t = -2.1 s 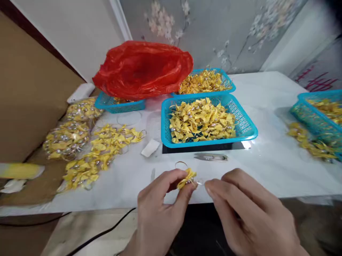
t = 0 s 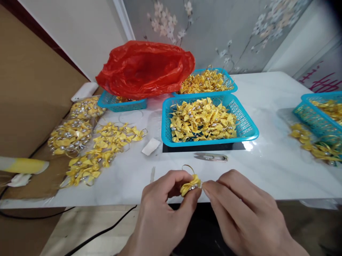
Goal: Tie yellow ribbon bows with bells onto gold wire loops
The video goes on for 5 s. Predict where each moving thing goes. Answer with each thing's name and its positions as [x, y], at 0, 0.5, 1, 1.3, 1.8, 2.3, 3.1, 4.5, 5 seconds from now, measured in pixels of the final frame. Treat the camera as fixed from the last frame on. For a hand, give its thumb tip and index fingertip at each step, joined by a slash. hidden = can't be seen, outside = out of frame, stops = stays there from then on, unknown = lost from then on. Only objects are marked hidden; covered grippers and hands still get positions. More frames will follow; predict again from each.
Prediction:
yellow ribbon bow with bell and gold loop: [191, 186] [191, 185] [191, 184] [193, 183] [197, 180] [201, 178] [200, 180] [198, 185] [200, 192]
left hand: [193, 188]/[196, 184] [191, 185]/[195, 182] [191, 185]/[195, 181] [190, 186]/[195, 178] [189, 183]/[199, 184] [184, 185]/[197, 183] [184, 199]/[194, 192] [188, 182]/[198, 186] [189, 187]/[202, 197]
right hand: [212, 190]/[201, 188] [213, 192]/[202, 189] [212, 191]/[203, 193] [212, 191]/[203, 194] [209, 193]/[199, 192] [212, 193]/[205, 201] [211, 192]/[209, 207] [199, 198]/[195, 177] [204, 197]/[206, 182]

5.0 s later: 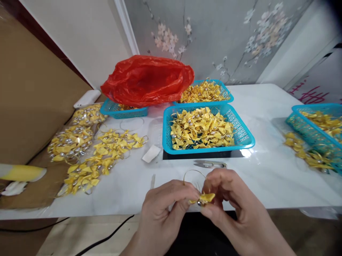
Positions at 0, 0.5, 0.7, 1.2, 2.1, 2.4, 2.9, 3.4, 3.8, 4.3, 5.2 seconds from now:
yellow ribbon bow with bell and gold loop: [203, 199] [208, 210] [208, 206] [205, 199] [190, 188] [202, 187] [200, 187] [198, 181] [200, 181] [198, 178] [195, 194]
left hand: [191, 194]/[205, 204] [199, 199]/[210, 212] [203, 199]/[212, 215] [199, 191]/[200, 198] [183, 185]/[180, 189] [194, 185]/[193, 186] [194, 182]/[198, 185] [194, 180]/[199, 184] [198, 180]/[203, 190] [194, 188]/[196, 176] [190, 184]/[185, 170]
right hand: [206, 205]/[208, 189] [204, 197]/[208, 204] [204, 184]/[212, 193] [238, 168]/[243, 164] unknown

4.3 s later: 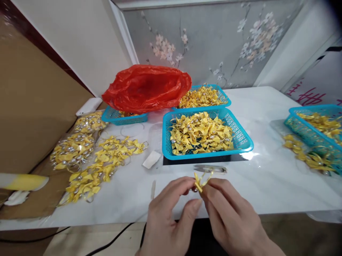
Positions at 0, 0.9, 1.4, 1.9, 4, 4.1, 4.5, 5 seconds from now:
yellow ribbon bow with bell and gold loop: [198, 184] [196, 201] [198, 196] [196, 187] [190, 174] [192, 177] [190, 188] [190, 187]
left hand: [194, 195]/[196, 183] [190, 191]/[185, 177] [191, 193]/[203, 198] [187, 192]/[200, 185] [192, 182]/[195, 186] [194, 187]/[196, 190] [193, 194]/[196, 204] [191, 183]/[190, 196]
right hand: [208, 199]/[194, 188] [206, 186]/[202, 196] [199, 186]/[202, 203] [197, 192]/[198, 206] unknown

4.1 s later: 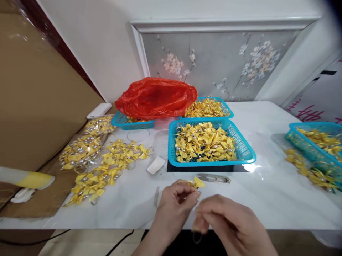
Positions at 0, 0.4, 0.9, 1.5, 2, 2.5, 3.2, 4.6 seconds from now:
yellow ribbon bow with bell and gold loop: [197, 183] [196, 194] [196, 192] [195, 195] [197, 199] [194, 192] [194, 189] [192, 187]
left hand: [199, 193]/[201, 197] [199, 200]/[202, 210] [197, 188]/[195, 201] [195, 188]/[192, 202] [198, 193]/[198, 204] [193, 186]/[192, 200] [194, 189]/[197, 200] [193, 186]/[197, 196]

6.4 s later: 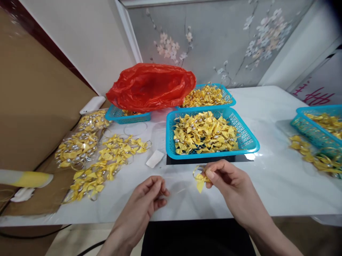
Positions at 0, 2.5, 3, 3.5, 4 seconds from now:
yellow ribbon bow with bell and gold loop: [201, 180] [194, 189] [195, 199] [202, 201] [205, 203]
metal thread snips: [215, 169] [215, 169] [215, 165] [221, 187] [235, 190]
left hand: [165, 179]/[164, 186] [188, 181]/[195, 190] [184, 188]/[186, 181] [190, 191]/[188, 180] [190, 198]/[208, 196]

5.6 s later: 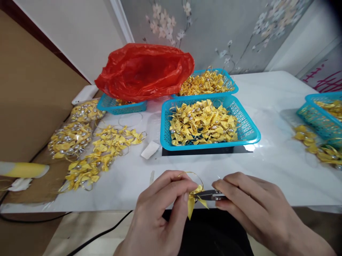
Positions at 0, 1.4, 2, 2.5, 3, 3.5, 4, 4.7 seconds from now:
metal thread snips: [213, 196] [210, 174] stops
yellow ribbon bow with bell and gold loop: hidden [96, 175] [111, 210] [124, 209] [137, 203] [140, 203] [146, 193] [145, 197]
left hand: [183, 192]/[201, 190] [92, 179]/[77, 165] [117, 205]/[129, 184] [134, 206]/[151, 180] [137, 202]/[140, 191] [144, 212]/[140, 191] [145, 193]/[145, 191] [139, 208]/[137, 184]

